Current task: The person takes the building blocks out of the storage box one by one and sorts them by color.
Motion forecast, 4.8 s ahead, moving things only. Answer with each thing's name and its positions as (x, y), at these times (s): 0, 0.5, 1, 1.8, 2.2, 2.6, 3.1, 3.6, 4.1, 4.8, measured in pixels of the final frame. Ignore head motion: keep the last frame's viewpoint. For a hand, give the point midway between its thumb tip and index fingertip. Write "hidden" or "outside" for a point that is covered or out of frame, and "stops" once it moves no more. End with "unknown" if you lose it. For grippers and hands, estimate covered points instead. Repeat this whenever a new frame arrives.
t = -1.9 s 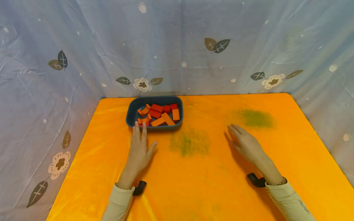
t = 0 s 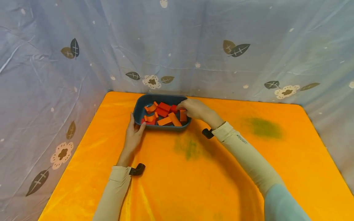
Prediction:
orange rectangular block: (183, 115) (183, 116) (181, 117) (181, 114) (182, 114) (185, 111) (188, 109) (192, 106) (196, 107) (200, 110)
right hand: (181, 111) (182, 112) (180, 114) (182, 113) (182, 114) (185, 110) (189, 108) (196, 106) (200, 108) (204, 110)

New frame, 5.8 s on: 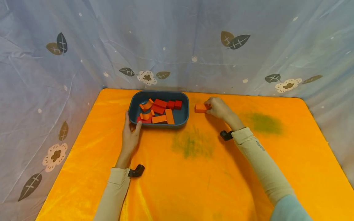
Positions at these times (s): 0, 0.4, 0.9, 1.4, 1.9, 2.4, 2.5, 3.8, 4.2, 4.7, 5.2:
orange rectangular block: (159, 119) (159, 119) (159, 119) (159, 119) (159, 119) (159, 119) (159, 119) (159, 118) (165, 117) (172, 113) (180, 109)
right hand: (206, 109) (206, 108) (205, 107) (201, 103) (188, 101) (173, 110) (171, 112) (162, 118) (168, 115) (175, 111) (181, 108)

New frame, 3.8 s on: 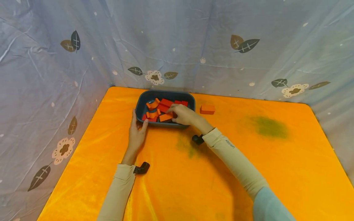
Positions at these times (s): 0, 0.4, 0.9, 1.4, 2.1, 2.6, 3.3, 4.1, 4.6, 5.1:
orange rectangular block: (166, 117) (172, 116) (179, 113) (187, 109) (195, 104) (205, 105) (219, 106) (226, 110) stops
right hand: (169, 117) (175, 115) (181, 111) (188, 108) (200, 103) (210, 104) (225, 106) (232, 109) stops

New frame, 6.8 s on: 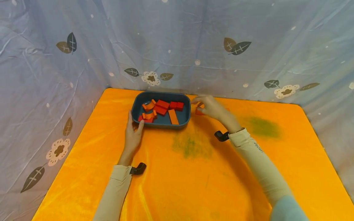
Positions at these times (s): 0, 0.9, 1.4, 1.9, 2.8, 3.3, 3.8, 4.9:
long orange block: (173, 117) (173, 119) (174, 119) (175, 116) (185, 112) (189, 109) (197, 106) (228, 108)
right hand: (194, 106) (173, 115) (177, 115) (179, 114) (188, 110) (197, 109) (206, 106) (237, 107)

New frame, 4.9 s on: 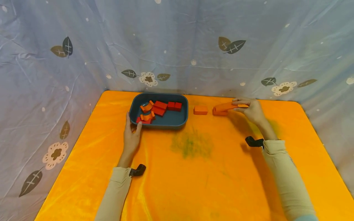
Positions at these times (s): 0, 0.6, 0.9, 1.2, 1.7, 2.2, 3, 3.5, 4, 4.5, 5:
long orange block: (225, 107) (239, 110) (241, 111) (242, 112) (242, 115) stops
right hand: (234, 106) (247, 108) (250, 110) (251, 111) (250, 116) (250, 117) (250, 117) (250, 113) (237, 110) (223, 106) (207, 103)

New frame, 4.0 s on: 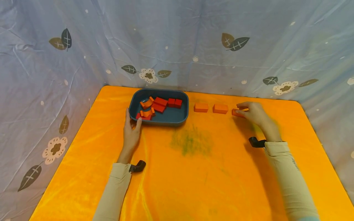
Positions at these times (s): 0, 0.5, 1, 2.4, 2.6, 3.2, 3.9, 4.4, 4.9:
orange arch block: (147, 114) (147, 114) (147, 114) (147, 114) (147, 114) (147, 114) (151, 113) (160, 111) (173, 110)
right hand: (238, 109) (224, 104) (208, 101) (157, 109) (153, 111) (152, 113) (154, 111) (163, 110) (177, 109)

